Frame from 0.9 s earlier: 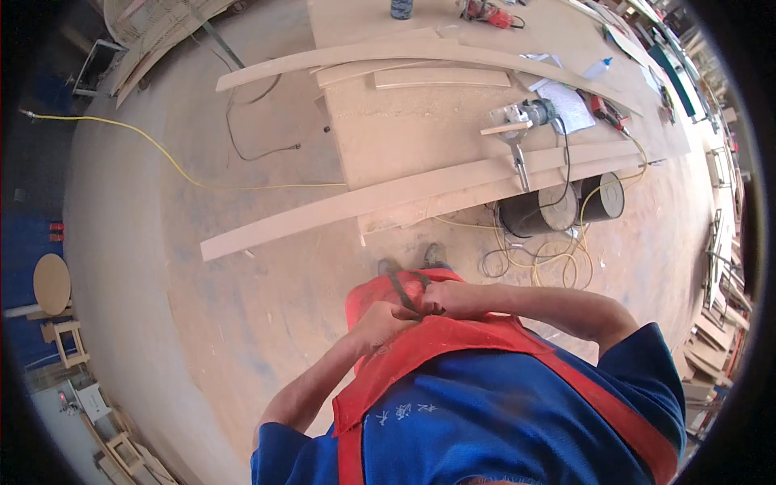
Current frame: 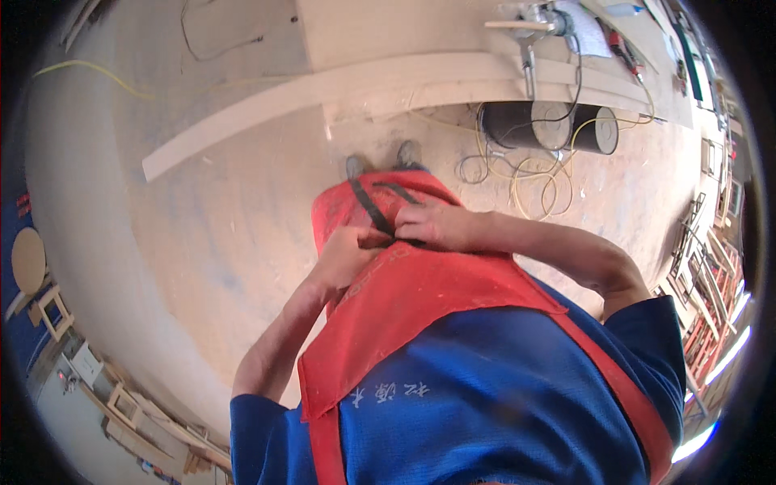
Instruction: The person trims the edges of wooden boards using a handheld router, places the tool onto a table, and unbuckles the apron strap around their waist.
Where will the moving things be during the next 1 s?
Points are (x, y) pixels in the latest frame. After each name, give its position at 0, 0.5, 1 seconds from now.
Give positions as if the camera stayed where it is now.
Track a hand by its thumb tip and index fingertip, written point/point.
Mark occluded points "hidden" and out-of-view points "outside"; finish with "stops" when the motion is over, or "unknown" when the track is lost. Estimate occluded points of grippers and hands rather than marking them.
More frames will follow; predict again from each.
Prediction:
left hand: (391, 252)/(388, 243) (357, 217)/(363, 218) (301, 247)/(301, 249)
right hand: (413, 248)/(402, 238) (435, 182)/(436, 183) (592, 224)/(573, 222)

